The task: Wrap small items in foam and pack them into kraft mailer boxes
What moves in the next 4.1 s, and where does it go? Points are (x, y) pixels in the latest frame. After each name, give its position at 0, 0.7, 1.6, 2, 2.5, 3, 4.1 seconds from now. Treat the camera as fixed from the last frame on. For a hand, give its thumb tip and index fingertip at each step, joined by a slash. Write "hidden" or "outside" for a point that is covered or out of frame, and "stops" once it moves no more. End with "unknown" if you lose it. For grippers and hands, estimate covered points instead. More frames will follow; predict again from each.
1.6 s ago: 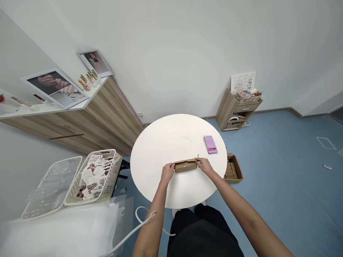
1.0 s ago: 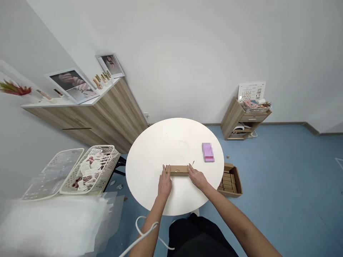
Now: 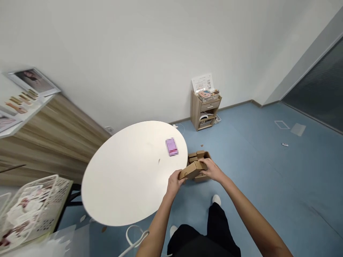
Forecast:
folded kraft mailer box: (192, 170) (210, 154) (200, 154) (201, 154) (202, 155) (202, 155) hidden
left hand: (185, 178)/(184, 171) (205, 164)/(202, 160) (198, 162)/(197, 155) (199, 163)/(198, 155) (206, 159)/(207, 154) (175, 191)/(171, 185) outside
right hand: (201, 171)/(197, 161) (216, 156)/(211, 152) (204, 154)/(201, 153) (205, 155)/(202, 153) (208, 155)/(204, 154) (196, 166)/(191, 166) (42, 240)/(46, 238)

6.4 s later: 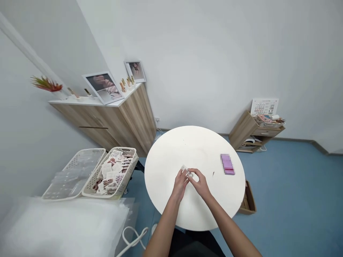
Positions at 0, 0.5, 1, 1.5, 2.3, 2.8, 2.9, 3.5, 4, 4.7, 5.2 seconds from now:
press-on nail card: hidden hidden hidden hidden hidden (124, 157) (128, 159) (180, 173) (183, 173) (183, 177) (185, 178)
left hand: (185, 170)/(187, 167) (189, 177)/(190, 175) (184, 174)/(183, 172) (154, 179)/(155, 173) (129, 195)/(122, 184) (128, 194)/(121, 184) (128, 194)/(121, 184) (176, 187)/(174, 175) (181, 189)/(182, 177) (181, 194)/(181, 181) (179, 189)/(183, 177)
right hand: (189, 175)/(188, 170) (199, 176)/(193, 174) (199, 171)/(198, 174) (185, 167)/(184, 166) (126, 168)/(125, 164) (127, 158)/(125, 157) (132, 158)/(131, 157) (185, 177)/(179, 172) (187, 179)/(184, 173) (188, 175)/(186, 172) (185, 183)/(186, 176)

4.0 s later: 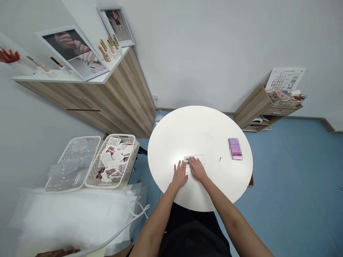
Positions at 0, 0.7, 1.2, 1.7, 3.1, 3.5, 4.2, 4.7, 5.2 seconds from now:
clear plastic hinged case: (195, 160) (189, 164) (190, 164) (190, 159) (193, 147) stops
press-on nail card: (189, 160) (189, 165) (190, 164) (190, 159) (193, 147) stops
white foam sheet: hidden hidden hidden hidden (90, 212) (90, 212) (85, 219) (162, 163) (182, 165)
left hand: (186, 175)/(187, 163) (187, 181)/(186, 167) (185, 176)/(188, 164) (189, 179)/(181, 163) (108, 219)/(112, 212) (99, 230)/(91, 222) (92, 226)/(98, 217) (163, 187)/(167, 185) (173, 181)/(178, 178)
right hand: (193, 166)/(189, 159) (194, 162)/(192, 159) (191, 169)/(191, 162) (191, 164)/(192, 156) (113, 200)/(109, 196) (101, 220)/(93, 219) (109, 194)/(96, 200) (183, 166)/(175, 164) (200, 172)/(194, 170)

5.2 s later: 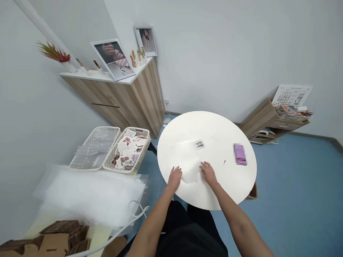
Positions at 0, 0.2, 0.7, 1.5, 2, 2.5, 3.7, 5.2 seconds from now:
clear plastic hinged case: (199, 145) (199, 145) (199, 144) (189, 160) (189, 160) hidden hidden hidden
press-on nail card: (199, 145) (199, 145) (199, 144) (189, 160) hidden hidden hidden hidden
left hand: (178, 175)/(183, 174) (176, 176)/(181, 170) (180, 178)/(184, 167) (184, 179)/(188, 175) (182, 161)/(182, 163) (188, 168)/(192, 159) (187, 159)/(186, 151) (182, 158)/(184, 159)
right hand: (205, 170)/(199, 168) (206, 164)/(201, 159) (197, 146)/(202, 141) (189, 163)/(193, 159) (198, 163)/(198, 164) (197, 159)/(197, 159) (195, 159)/(198, 154) (190, 172)/(188, 159)

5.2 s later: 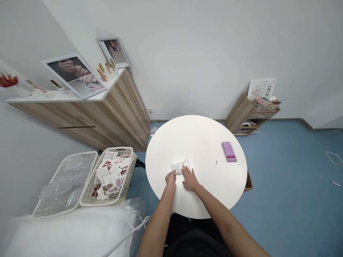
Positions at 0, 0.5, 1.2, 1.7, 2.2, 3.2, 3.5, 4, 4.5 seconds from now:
white foam sheet: (180, 168) (184, 164) (183, 162) (183, 156) stops
left hand: (175, 170)/(176, 170) (184, 171)/(185, 165) (182, 167)/(186, 161) (185, 169)/(184, 159) (189, 167)/(187, 158) outside outside outside outside
right hand: (184, 182)/(181, 170) (190, 178)/(184, 166) (187, 165)/(184, 163) (183, 154)/(183, 153) (190, 157)/(184, 155) outside outside outside outside

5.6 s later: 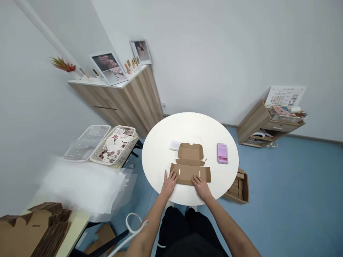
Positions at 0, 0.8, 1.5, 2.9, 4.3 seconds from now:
left hand: (175, 180)/(181, 175) (186, 176)/(188, 179) (186, 175)/(189, 178) (188, 178)/(191, 159) (189, 179)/(191, 160)
right hand: (197, 184)/(190, 178) (195, 172)/(193, 172) (200, 159)/(200, 159) (211, 169)/(208, 172) (197, 170)/(201, 171)

